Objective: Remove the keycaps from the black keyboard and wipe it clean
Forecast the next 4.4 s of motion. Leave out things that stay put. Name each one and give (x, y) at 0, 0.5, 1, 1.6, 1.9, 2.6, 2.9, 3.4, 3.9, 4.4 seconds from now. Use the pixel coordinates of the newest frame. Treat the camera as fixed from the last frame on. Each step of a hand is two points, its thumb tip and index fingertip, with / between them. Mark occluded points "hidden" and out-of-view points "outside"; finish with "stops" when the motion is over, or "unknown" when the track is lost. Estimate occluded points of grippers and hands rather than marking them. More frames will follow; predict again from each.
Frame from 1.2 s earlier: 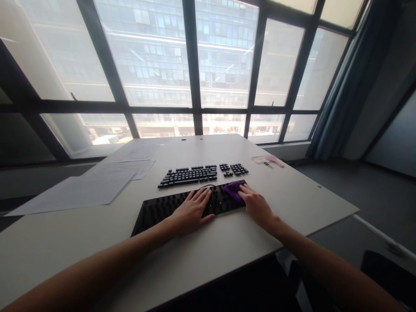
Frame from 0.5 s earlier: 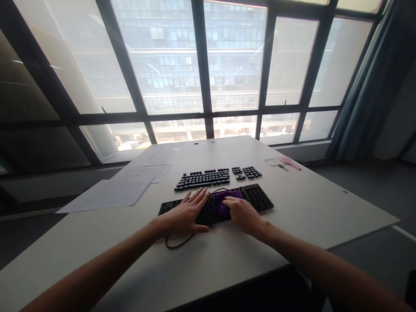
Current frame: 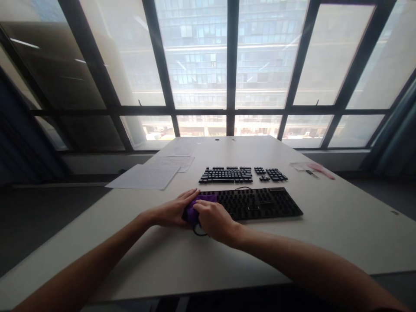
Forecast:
purple cloth: (197, 208) (196, 209) (251, 199) (251, 193) (200, 201) (246, 193) (281, 190) (225, 190) (199, 197) (210, 208)
left hand: (192, 228)/(200, 190) (189, 228)/(199, 189) (191, 224)/(200, 189) (193, 221)/(200, 187) (193, 225)/(195, 185) (192, 220)/(194, 185) (193, 218)/(195, 185) (193, 221)/(195, 186) (195, 224)/(193, 183) (195, 223)/(196, 185)
right hand: (201, 213)/(193, 212) (198, 221)/(190, 217) (265, 205)/(250, 201) (258, 197)/(249, 191) (199, 203)/(195, 202) (258, 201)/(248, 200) (292, 198)/(280, 191) (217, 203)/(209, 203) (198, 209)/(192, 197) (217, 221)/(208, 209)

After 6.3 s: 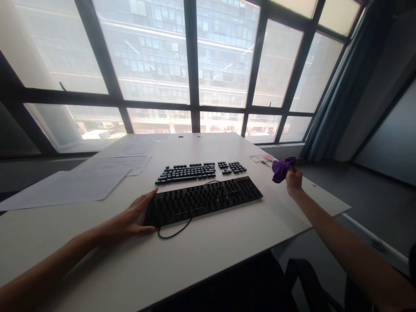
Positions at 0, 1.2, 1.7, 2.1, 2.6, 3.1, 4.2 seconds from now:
purple cloth: (281, 169) (276, 175) (279, 180) stops
black keyboard base: (205, 200) (205, 200) (205, 200) (212, 199) (213, 200) (216, 194) (214, 193)
left hand: (154, 226)/(156, 189) (154, 227)/(156, 190) (136, 189)/(144, 186) (143, 186)/(148, 189) (144, 191)/(148, 193) (138, 193)/(145, 194) (155, 187)/(159, 184)
right hand: (286, 163)/(283, 166) (271, 173)/(279, 171) (256, 176)/(253, 174) unknown

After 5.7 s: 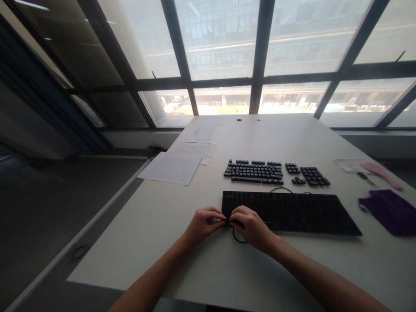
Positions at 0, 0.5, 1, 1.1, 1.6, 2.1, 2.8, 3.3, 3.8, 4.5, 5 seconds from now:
black spacebar keycap: (249, 179) (249, 179) (249, 179) (249, 179) (249, 179) (249, 179) (249, 179) (249, 179) (249, 179) (247, 181) (260, 193)
small black keycap: (234, 179) (234, 179) (234, 179) (234, 179) (234, 179) (234, 179) (234, 179) (234, 179) (234, 179) (233, 180) (240, 217)
left hand: (224, 223)/(227, 220) (224, 222)/(227, 220) (225, 223)/(226, 223) (224, 223)/(226, 224) (224, 222)/(225, 226) (224, 223)/(224, 227) (219, 212)/(215, 219) (229, 174)/(231, 172) (235, 176)/(236, 175) (234, 180)/(236, 179) (243, 216)/(243, 213)
right hand: (231, 223)/(229, 225) (232, 223)/(230, 226) (231, 221)/(231, 227) (231, 220)/(232, 228) (231, 221)/(234, 229) (231, 221)/(234, 228) (232, 219)/(232, 221) (241, 204)/(236, 203) (258, 178)/(255, 177) (250, 181)/(249, 182) (264, 195)/(260, 194)

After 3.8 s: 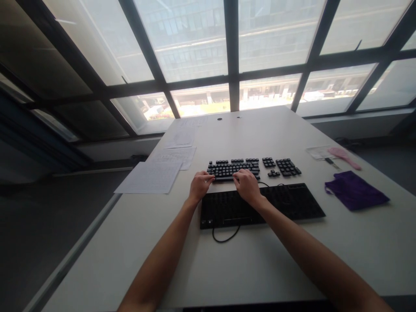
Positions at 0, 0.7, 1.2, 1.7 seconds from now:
black spacebar keycap: (227, 179) (226, 182) (235, 193) (241, 206)
small black keycap: (214, 180) (213, 183) (217, 220) (216, 223)
left hand: (214, 178)/(215, 177) (214, 183)/(216, 182) (219, 218)/(219, 215) (218, 224)/(220, 223)
right hand: (235, 178)/(232, 177) (230, 181)/(229, 182) (239, 195)/(235, 194) (244, 209)/(241, 208)

